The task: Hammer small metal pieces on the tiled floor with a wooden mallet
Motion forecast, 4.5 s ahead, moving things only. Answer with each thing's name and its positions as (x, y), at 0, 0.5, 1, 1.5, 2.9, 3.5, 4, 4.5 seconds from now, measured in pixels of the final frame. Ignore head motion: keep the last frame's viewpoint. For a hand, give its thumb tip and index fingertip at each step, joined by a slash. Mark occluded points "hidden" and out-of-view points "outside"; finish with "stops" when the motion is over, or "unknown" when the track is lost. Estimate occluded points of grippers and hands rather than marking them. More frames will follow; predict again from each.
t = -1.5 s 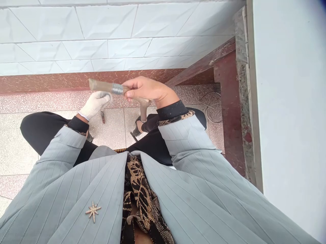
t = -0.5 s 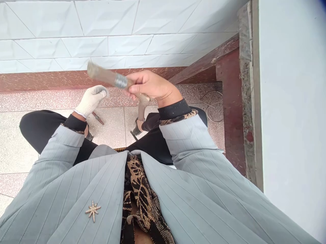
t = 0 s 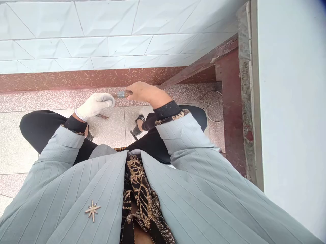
bent wooden stick wrapped with wire: (124, 94) (137, 64) (123, 108) (128, 92) (128, 112) (130, 104) (128, 79) (128, 95)
left hand: (110, 104)/(112, 107) (110, 101)/(112, 103) (105, 97)/(109, 99) unknown
right hand: (128, 99)/(128, 99) (131, 74)/(134, 78) (128, 111)/(128, 112) (125, 97)/(124, 96) (132, 117)/(130, 115) (134, 108)/(135, 107) (127, 85)/(129, 86) (124, 101)/(125, 100)

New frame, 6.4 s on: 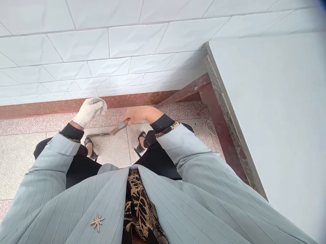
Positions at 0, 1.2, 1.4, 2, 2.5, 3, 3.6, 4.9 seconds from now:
bent wooden stick wrapped with wire: (124, 124) (129, 97) (132, 92) (127, 132) (129, 105) (136, 99) (126, 119) (122, 127)
left hand: (104, 105)/(104, 109) (114, 115)/(114, 120) (115, 121)/(114, 125) (104, 112)/(106, 113) (117, 124)/(118, 127) (112, 116)/(112, 119) (112, 120)/(114, 123) (110, 116)/(111, 118)
right hand: (130, 124)/(129, 126) (125, 99)/(130, 102) (127, 94)/(130, 97) (131, 137)/(128, 135) (131, 110)/(131, 110) (131, 105)/(132, 105) (131, 121)/(132, 122) (126, 129)/(126, 129)

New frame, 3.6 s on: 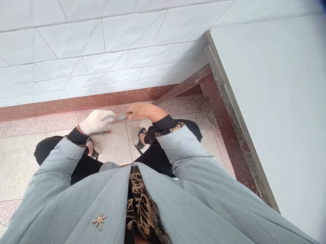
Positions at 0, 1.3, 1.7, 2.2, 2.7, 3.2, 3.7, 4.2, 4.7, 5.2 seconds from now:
bent wooden stick wrapped with wire: (125, 117) (121, 125) (125, 97) (124, 125) (126, 99) (130, 112) (128, 130) (127, 116) (127, 116) (131, 90)
left hand: (110, 118)/(113, 121) (108, 114)/(110, 117) (113, 121)/(114, 124) (108, 118)/(110, 120) (115, 121)/(115, 125) (113, 121)/(115, 125) (109, 117)/(111, 120) (113, 119)/(113, 122) (112, 121)/(114, 123) (116, 122)/(118, 125)
right hand: (130, 119)/(131, 120) (126, 127)/(125, 127) (126, 102)/(126, 103) (126, 129)/(125, 128) (127, 103)/(128, 103) (133, 114)/(134, 114) (133, 133)/(131, 133) (125, 120)/(127, 118) (131, 119)/(132, 120) (124, 91)/(132, 97)

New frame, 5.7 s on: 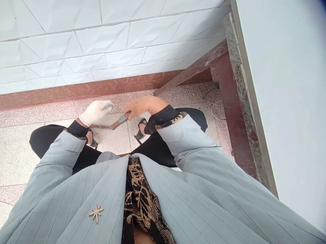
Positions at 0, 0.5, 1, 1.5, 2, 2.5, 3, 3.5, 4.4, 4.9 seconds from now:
bent wooden stick wrapped with wire: (125, 117) (128, 83) (123, 118) (131, 77) (125, 118) (134, 76) (122, 116) (119, 98) (128, 77) (121, 111)
left hand: (109, 108)/(111, 111) (114, 113)/(117, 116) (110, 108)/(111, 111) (114, 112)/(117, 115) (108, 107)/(111, 107) (115, 111)/(117, 114) (106, 103)/(110, 104) (111, 108)/(111, 111) (110, 108)/(112, 110) (105, 105)/(108, 107)
right hand: (129, 118)/(130, 119) (125, 89)/(128, 89) (128, 120)/(127, 121) (126, 81)/(128, 84) (129, 119)/(129, 120) (130, 79)/(132, 85) (127, 118)/(130, 119) (121, 102)/(121, 103) (126, 89)/(127, 87) (126, 113)/(125, 114)

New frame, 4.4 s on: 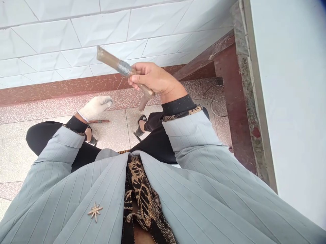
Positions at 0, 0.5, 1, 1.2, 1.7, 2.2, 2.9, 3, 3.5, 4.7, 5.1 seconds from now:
bent wooden stick wrapped with wire: (128, 71) (120, 107) (129, 86) (126, 102) (121, 113) (128, 99) (126, 92) (130, 78) (125, 114) (124, 118) (135, 75)
left hand: (110, 104)/(111, 106) (104, 100)/(107, 103) (114, 114)/(113, 118) (111, 110)/(111, 114) (108, 104)/(109, 108) (113, 109)/(115, 112) (110, 104)/(113, 107) (116, 110)/(118, 113) (109, 104)/(112, 107) (113, 107)/(114, 110) (117, 111)/(118, 114)
right hand: (126, 83)/(127, 81) (126, 109)/(125, 111) (127, 89)/(128, 89) (130, 105)/(129, 105) (126, 116)/(120, 115) (130, 104)/(130, 104) (127, 101)/(121, 97) (129, 87)/(127, 86) (130, 117)/(126, 117) (130, 121)/(127, 122) (130, 81)/(134, 83)

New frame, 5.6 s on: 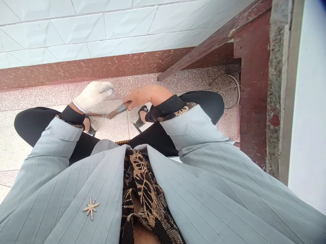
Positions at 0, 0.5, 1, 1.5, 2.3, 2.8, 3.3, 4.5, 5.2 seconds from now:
bent wooden stick wrapped with wire: (124, 106) (131, 58) (122, 103) (122, 82) (125, 107) (129, 62) (126, 102) (130, 74) (127, 85)
right hand: (131, 109)/(130, 110) (125, 67)/(131, 71) (127, 104)/(127, 104) (124, 91)/(125, 90) (129, 111)/(123, 112) (126, 73)/(126, 72) (129, 106)/(123, 106) (126, 84)/(125, 82) (132, 90)/(132, 90)

